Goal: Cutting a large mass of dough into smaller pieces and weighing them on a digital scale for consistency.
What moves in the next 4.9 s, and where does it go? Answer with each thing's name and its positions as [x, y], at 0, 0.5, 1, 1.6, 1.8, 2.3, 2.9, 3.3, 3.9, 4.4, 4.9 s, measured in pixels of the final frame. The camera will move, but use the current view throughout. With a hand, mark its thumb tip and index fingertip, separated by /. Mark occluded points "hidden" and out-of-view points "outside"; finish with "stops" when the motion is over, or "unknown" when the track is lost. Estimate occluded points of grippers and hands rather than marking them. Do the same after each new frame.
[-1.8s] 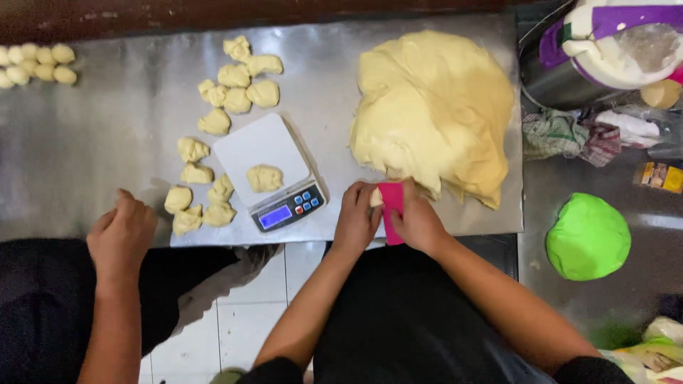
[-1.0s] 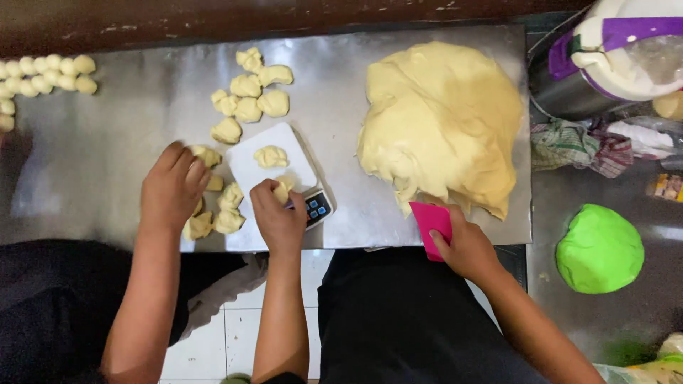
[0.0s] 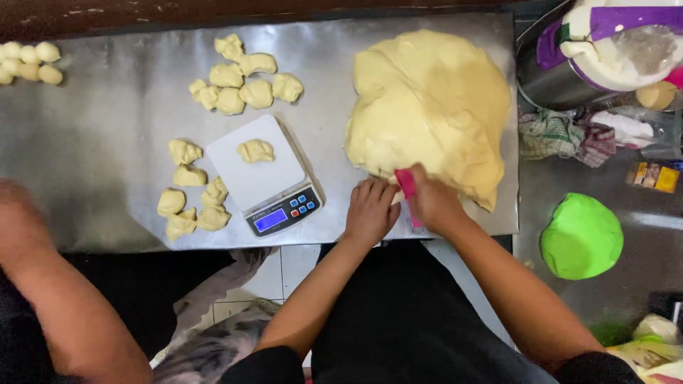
pink dough scraper: [407, 188] [394, 180] [388, 183] [393, 219] [396, 218] [380, 174] [377, 177] [390, 221] [401, 193] [386, 203] [383, 202]
small dough piece: [256, 151] [256, 151] [256, 151] [256, 151] [256, 151] [372, 191] [368, 200] [316, 185] [247, 152] stops
small dough piece: hidden [386, 193] [377, 201] [259, 179] [258, 179] [256, 178] [256, 178] [256, 178] [295, 189] [363, 192] [364, 197]
left hand: [398, 203]/[397, 187] [384, 211]/[382, 202] [380, 214]/[374, 197] [284, 186]/[245, 179] [273, 162]/[238, 146] [381, 200]/[368, 179] [377, 206]/[363, 183] [328, 185]/[309, 165] [302, 195]/[281, 175] [374, 203]/[358, 182] [372, 205]/[362, 187]
right hand: [411, 196]/[412, 178] [401, 193]/[402, 178] [401, 200]/[395, 182] [396, 229]/[401, 208] [402, 232]/[407, 211] [388, 180]/[387, 173] [387, 193]/[386, 177] [393, 232]/[397, 208] [411, 209]/[409, 190] [391, 207]/[389, 184] [385, 209]/[382, 181]

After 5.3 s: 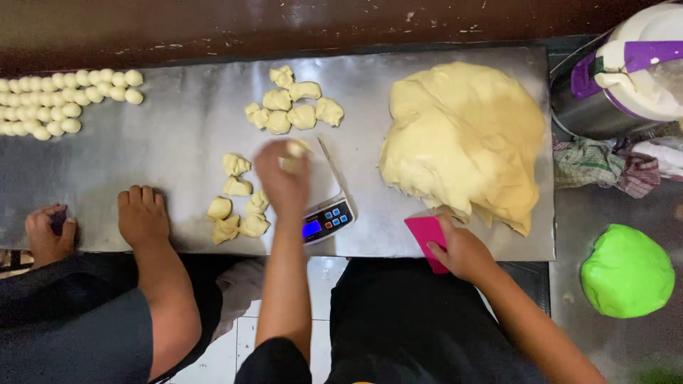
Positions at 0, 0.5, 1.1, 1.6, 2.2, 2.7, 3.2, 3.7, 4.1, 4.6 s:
pink dough scraper: [428, 239] [432, 242] [430, 242] [438, 247] [395, 170] [402, 202] [374, 141] [412, 222] [442, 235] [395, 211]
small dough piece: [297, 148] [259, 135] [260, 136] [260, 136] [260, 136] hidden hidden hidden hidden hidden
small dough piece: [289, 164] [297, 164] [313, 142] [337, 94] stops
small dough piece: hidden hidden hidden hidden hidden [379, 186] [375, 159] [400, 233] [406, 223] [392, 231]
left hand: [301, 156]/[292, 148] [276, 140]/[256, 133] [318, 155]/[308, 136] [355, 119]/[343, 94] [399, 202]/[396, 177] [376, 207]/[373, 195] [381, 193]/[372, 173] [401, 248]/[401, 223] [402, 239]/[394, 210] [395, 240]/[389, 229]
right hand: [431, 247]/[438, 224] [438, 249]/[445, 231] [436, 254]/[441, 233] [445, 255]/[450, 236] [404, 186]/[406, 171] [409, 213]/[416, 197] [377, 161]/[381, 144] [415, 238]/[420, 225] [444, 251]/[455, 234] [403, 223]/[406, 211]

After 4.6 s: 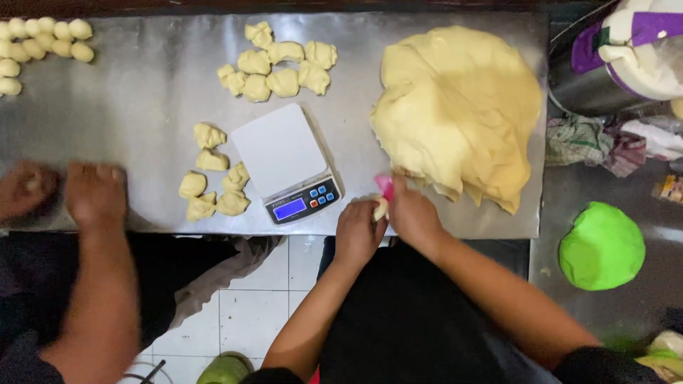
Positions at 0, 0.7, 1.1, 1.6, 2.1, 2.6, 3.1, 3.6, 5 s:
pink dough scraper: [384, 188] [423, 201] [391, 178] [432, 202] [409, 196] [415, 203] [413, 215] [426, 210] [440, 217]
small dough piece: [380, 208] [285, 167] [285, 167] [286, 166] [398, 203] [396, 207] [284, 163] [279, 166] [277, 163]
small dough piece: hidden [403, 195] [376, 193] [282, 136] [282, 136] [282, 136] [282, 136] [388, 193] [224, 100]
left hand: [383, 217]/[378, 206] [403, 210]/[401, 180] [382, 204]/[374, 186] [297, 181]/[275, 158] [407, 215]/[394, 191] [394, 217]/[394, 197] [303, 174]/[274, 157] [392, 203]/[393, 183] [292, 170]/[269, 154]
right hand: [392, 201]/[395, 187] [425, 213]/[438, 203] [397, 187]/[407, 168] [432, 209]/[449, 197] [409, 204]/[417, 181] [419, 217]/[426, 196] [416, 221]/[426, 202] [425, 214]/[439, 197] [442, 225]/[458, 209]

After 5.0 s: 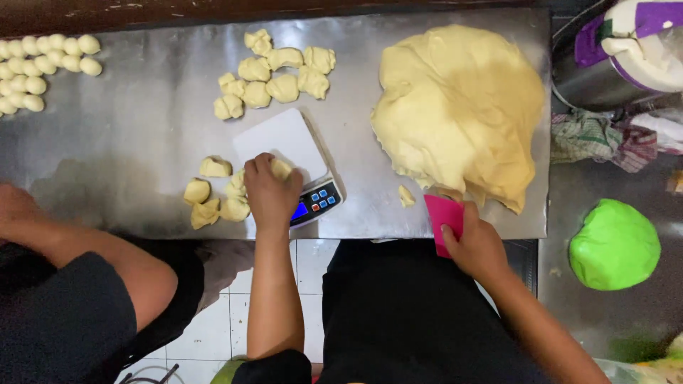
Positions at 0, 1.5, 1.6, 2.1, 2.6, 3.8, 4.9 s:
pink dough scraper: [444, 221] [432, 216] [446, 217] [418, 222] [542, 196] [504, 198] [409, 209]
small dough piece: [280, 169] [211, 130] [219, 127] [219, 128] [219, 128] [219, 128] hidden
small dough piece: hidden hidden hidden hidden hidden [468, 205] [390, 214]
left hand: [294, 175]/[271, 159] [218, 129]/[204, 133] [242, 129]/[210, 121] [394, 210]/[390, 196] [435, 202]/[436, 185] [451, 226]/[450, 210] [395, 222]/[394, 203]
right hand: [446, 228]/[462, 212] [432, 220]/[446, 199] [448, 223]/[464, 207] [419, 228]/[429, 206] [539, 209]/[558, 191] [514, 211]/[520, 200] [415, 222]/[420, 203]

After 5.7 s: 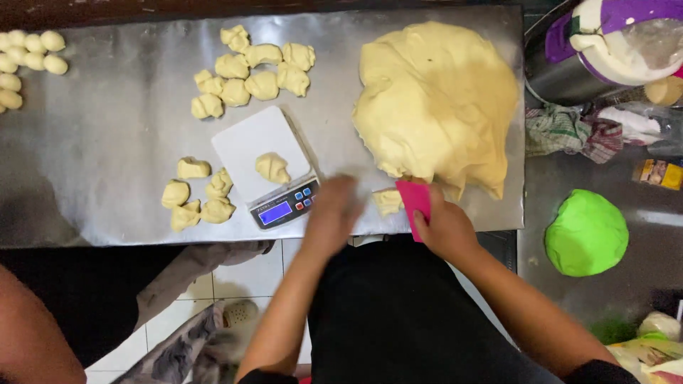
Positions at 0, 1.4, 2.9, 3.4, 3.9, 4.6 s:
pink dough scraper: [414, 205] [401, 209] [423, 194] [409, 220] [405, 177] [390, 185]
small dough piece: [272, 167] [384, 213] [300, 107] stops
small dough piece: [387, 201] [387, 201] [387, 201] [387, 201] [338, 158] [375, 190]
small dough piece: hidden hidden [389, 199] [285, 169] [275, 166] [275, 166]
left hand: [360, 204]/[357, 184] [388, 221]/[384, 201] [390, 215]/[382, 196] [295, 176]/[278, 164] [341, 168]/[327, 149] [381, 201]/[371, 181]
right hand: [416, 213]/[429, 194] [404, 221]/[411, 203] [427, 209]/[433, 185] [409, 226]/[418, 199] [416, 193]/[413, 178] [396, 195]/[396, 172]

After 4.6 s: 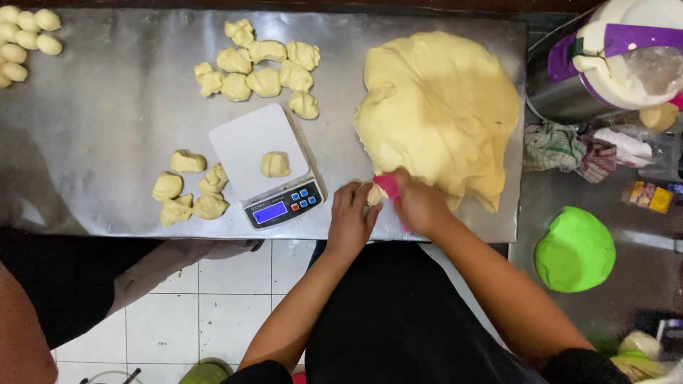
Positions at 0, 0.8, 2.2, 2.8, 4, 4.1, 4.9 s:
pink dough scraper: [390, 190] [411, 200] [402, 225] [409, 233] [416, 222] [413, 223] [408, 220]
small dough piece: [375, 194] [275, 132] [275, 132] [199, 101] hidden hidden hidden
small dough piece: [275, 164] [285, 174] [265, 154] [195, 128] stops
left hand: [380, 205]/[371, 185] [293, 179]/[278, 163] [287, 149]/[256, 134] [227, 124]/[205, 111] [391, 228]/[395, 214] [394, 232]/[396, 224] [389, 241]/[393, 231]
right hand: [396, 200]/[396, 178] [416, 212]/[423, 196] [407, 232]/[416, 217] [414, 241]/[422, 224] [422, 233]/[427, 219] [422, 235]/[425, 221] [419, 235]/[415, 211]

